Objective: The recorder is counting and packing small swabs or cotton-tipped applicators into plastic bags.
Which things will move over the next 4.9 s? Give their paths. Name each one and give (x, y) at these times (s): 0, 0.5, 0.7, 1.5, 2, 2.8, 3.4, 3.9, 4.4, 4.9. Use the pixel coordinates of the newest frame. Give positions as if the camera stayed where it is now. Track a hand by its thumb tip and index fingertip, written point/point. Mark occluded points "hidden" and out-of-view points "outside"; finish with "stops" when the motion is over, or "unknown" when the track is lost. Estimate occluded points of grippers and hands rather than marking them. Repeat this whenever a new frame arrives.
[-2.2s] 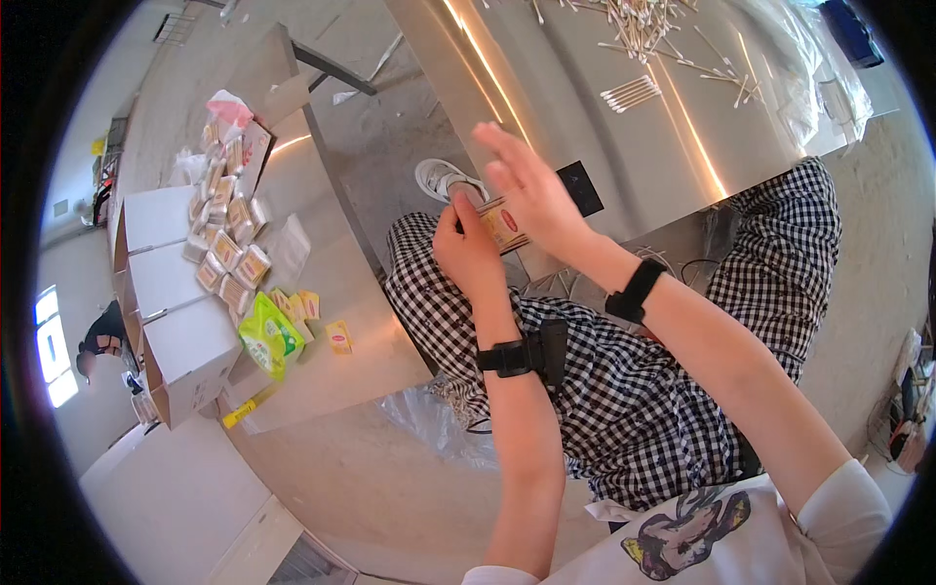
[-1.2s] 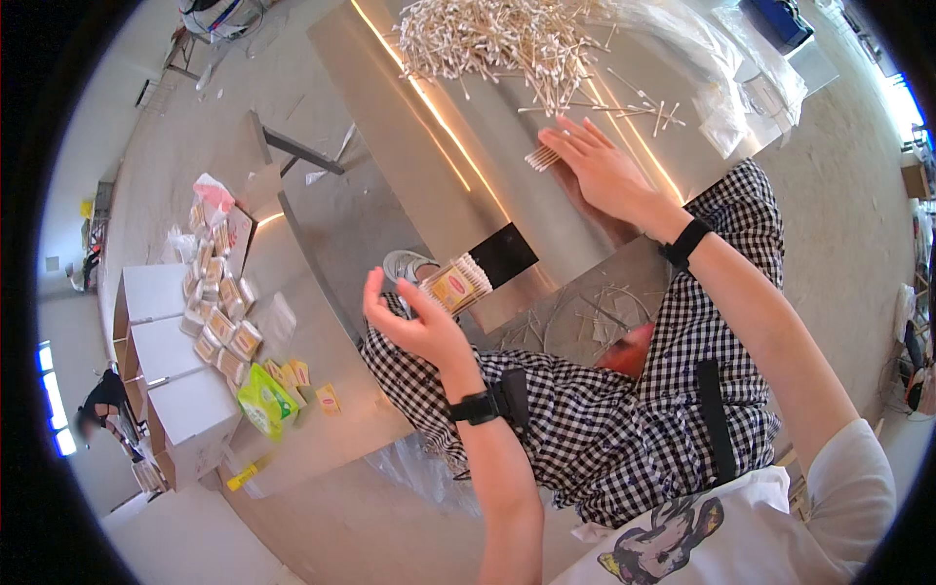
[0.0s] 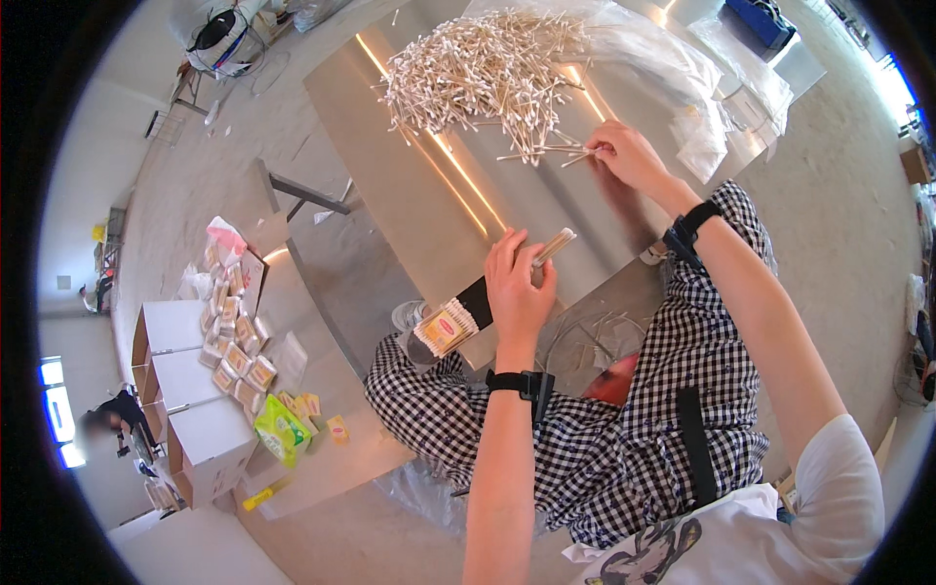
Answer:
bunch of wooden cotton swabs: (551, 247) (535, 249) (538, 242) (539, 245) (530, 243) (542, 232) (534, 254) (562, 239) (528, 216) (517, 215)
left hand: (544, 263)/(538, 248) (543, 257)/(517, 224) (540, 259)/(523, 232) (539, 257)/(522, 231) (525, 265)/(497, 228) (521, 254)/(517, 250) (515, 250)/(512, 247) (577, 262)/(545, 228) (579, 248)/(518, 216) (565, 242)/(503, 210)
right hand: (600, 152)/(593, 147) (552, 231)/(542, 228) (566, 223)/(551, 213) (553, 214)/(554, 213) (556, 231)/(549, 224) (573, 217)/(563, 209) (549, 257)/(539, 244) (590, 209)/(583, 193) (588, 217)/(579, 197) (586, 217)/(579, 199)

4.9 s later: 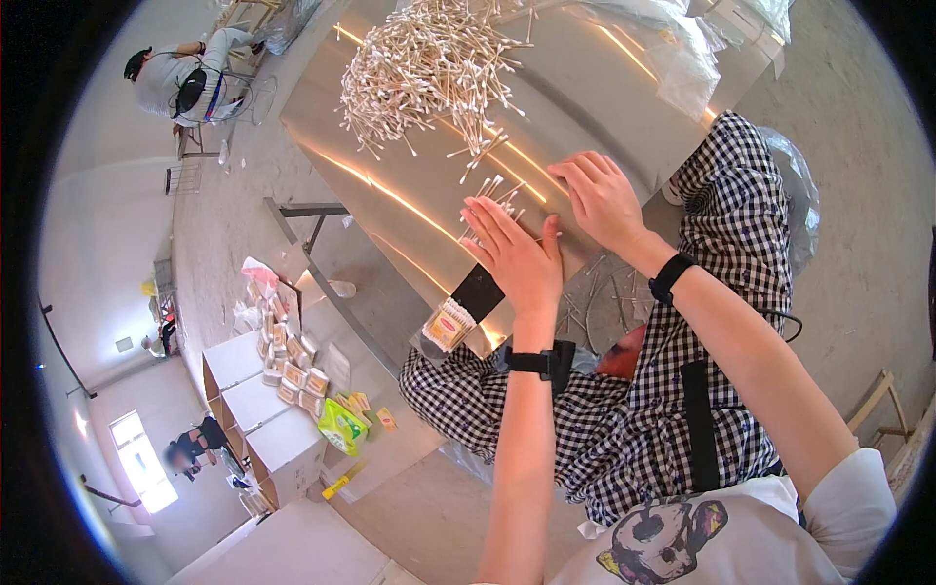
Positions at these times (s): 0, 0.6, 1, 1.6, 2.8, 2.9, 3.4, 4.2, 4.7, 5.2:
bunch of wooden cotton swabs: (494, 202) (518, 230) (519, 227) (525, 210) (517, 234) (518, 233) (525, 245) (525, 222) hidden hidden
left hand: (553, 216)/(480, 199) (500, 223)/(453, 201) (510, 235)/(475, 199) (568, 231)/(498, 210) (462, 259)/(454, 236) (457, 256)/(450, 234) (468, 266)/(462, 233) (569, 235)/(499, 214) unknown
right hand: (571, 185)/(556, 168) (575, 188)/(558, 168) (575, 191)/(559, 171) (569, 183)/(556, 170) (525, 167)/(505, 165) (520, 163)/(500, 165) (547, 187)/(520, 182) (560, 207)/(553, 214) (556, 211)/(559, 219) (556, 205)/(553, 214)

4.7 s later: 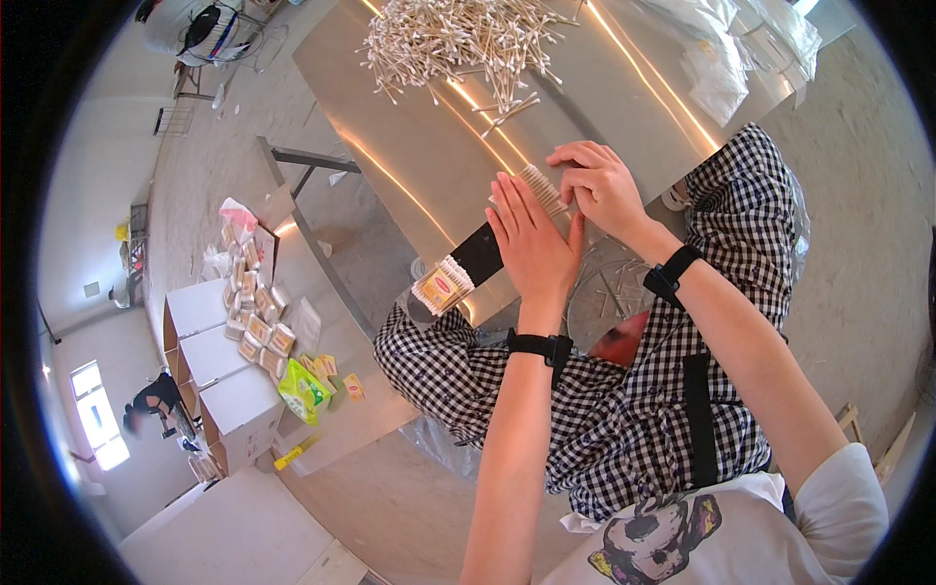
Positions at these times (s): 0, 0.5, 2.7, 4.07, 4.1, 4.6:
bunch of wooden cotton swabs: hidden hidden (542, 194) (547, 213) (544, 213) (523, 228)
right hand: (573, 185)/(575, 194) (574, 180)/(569, 188) (553, 161)/(547, 165) (548, 145)/(540, 129) (542, 153)/(533, 133) (520, 196)/(491, 171)

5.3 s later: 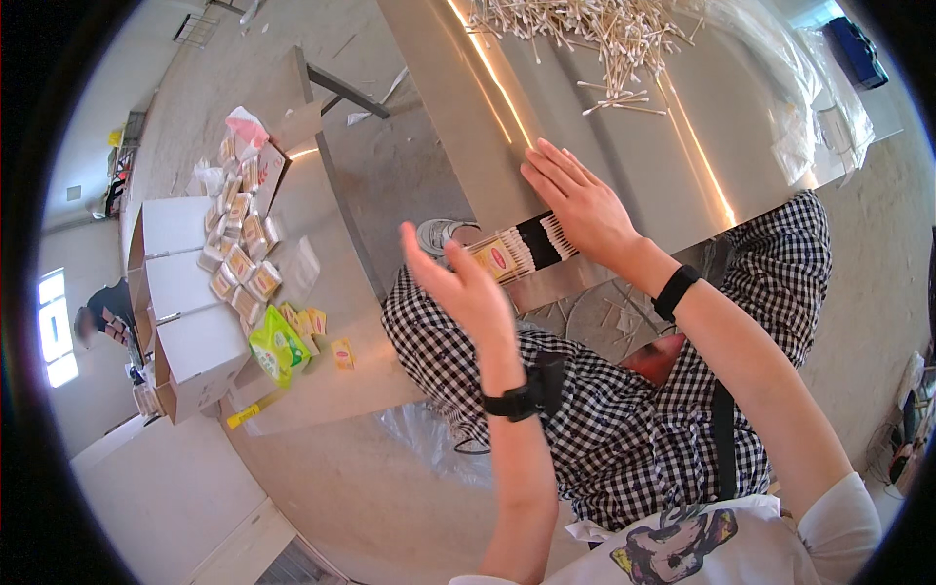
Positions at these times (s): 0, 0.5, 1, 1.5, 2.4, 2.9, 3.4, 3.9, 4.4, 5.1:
bunch of wooden cotton swabs: (557, 235) (534, 245) (517, 251) hidden hidden hidden hidden hidden hidden hidden
bunch of wooden cotton swabs: hidden hidden hidden hidden (603, 98) (623, 164) (636, 186) (633, 184) (631, 168) (616, 171)
left hand: (443, 241)/(407, 227) (461, 223)/(475, 247) (461, 223)/(473, 246) (428, 233)/(457, 252) (435, 235)/(429, 230) (514, 234)/(488, 219) (626, 208)/(621, 173) (622, 207)/(617, 183) (601, 198)/(597, 179) (598, 196)/(595, 173)
right hand: (550, 201)/(529, 166) (531, 207)/(512, 172) (513, 215)/(499, 177) (533, 187)/(514, 170) (630, 100)/(591, 70) (639, 164)/(638, 158) (660, 204)/(641, 160) (648, 183)/(638, 171) (669, 148)/(666, 146) (622, 184)/(632, 173)

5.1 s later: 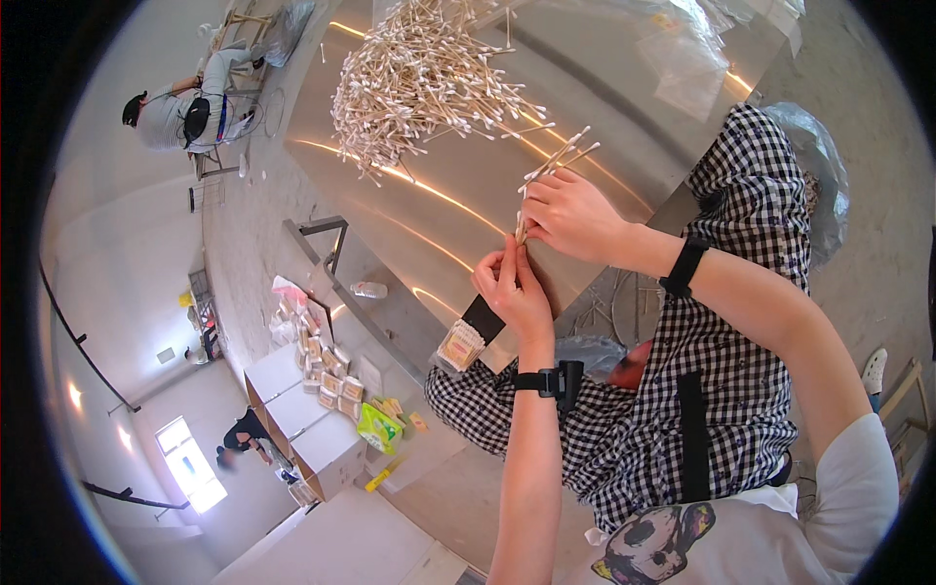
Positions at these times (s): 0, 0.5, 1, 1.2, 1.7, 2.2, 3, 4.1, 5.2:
bunch of wooden cotton swabs: (524, 222) (521, 216) (523, 223) (537, 229) (547, 228) (541, 214) (527, 242) (533, 244) (514, 216)
left hand: (521, 251)/(508, 234) (518, 251)/(507, 236) (522, 251)/(510, 243) (527, 253)/(519, 247) (572, 250)/(516, 230) (576, 219)/(499, 206) (535, 262)/(488, 230) (544, 267)/(534, 254) (555, 223)/(481, 214)
right hand: (532, 233)/(535, 218) (559, 230)/(564, 223) (561, 196)/(559, 190) (565, 158)/(563, 157) (546, 178)/(534, 169) (552, 179)/(541, 166) (553, 226)/(537, 210) (548, 221)/(544, 217) (546, 189)/(530, 178)

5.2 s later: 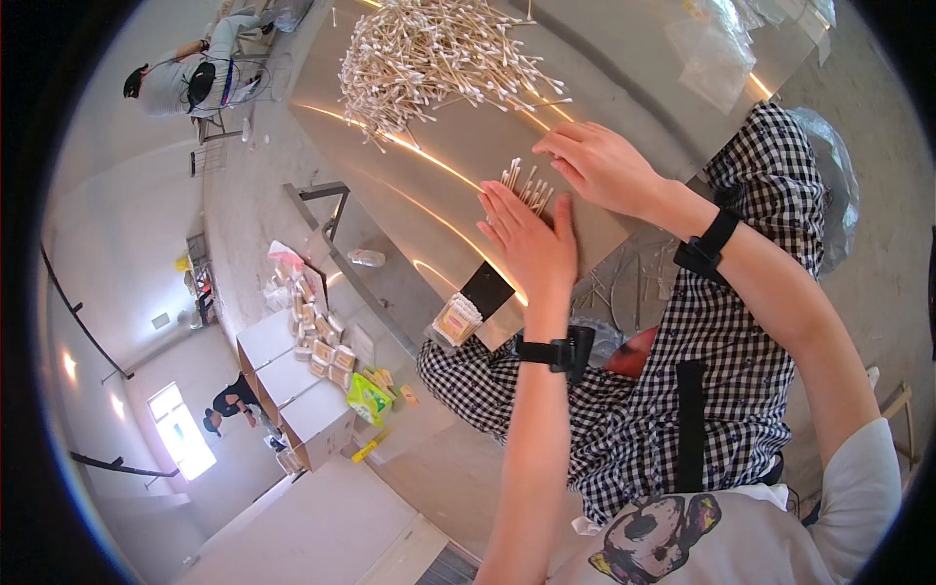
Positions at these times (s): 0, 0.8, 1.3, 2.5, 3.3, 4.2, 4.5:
bunch of wooden cotton swabs: (524, 190) (521, 204) (525, 198) (546, 204) (558, 208) (549, 209) (548, 210)
left hand: (566, 200)/(490, 185) (513, 219)/(503, 219) (551, 204)/(483, 185) (483, 244)/(466, 211) (520, 170)/(523, 131) (479, 237)/(469, 205) (482, 237)/(471, 204)
right hand: (559, 165)/(544, 151) (556, 159)/(542, 148) (557, 159)/(542, 146) (558, 153)/(538, 135) (554, 143)/(547, 119) (550, 145)/(533, 136) (546, 150)/(524, 141)

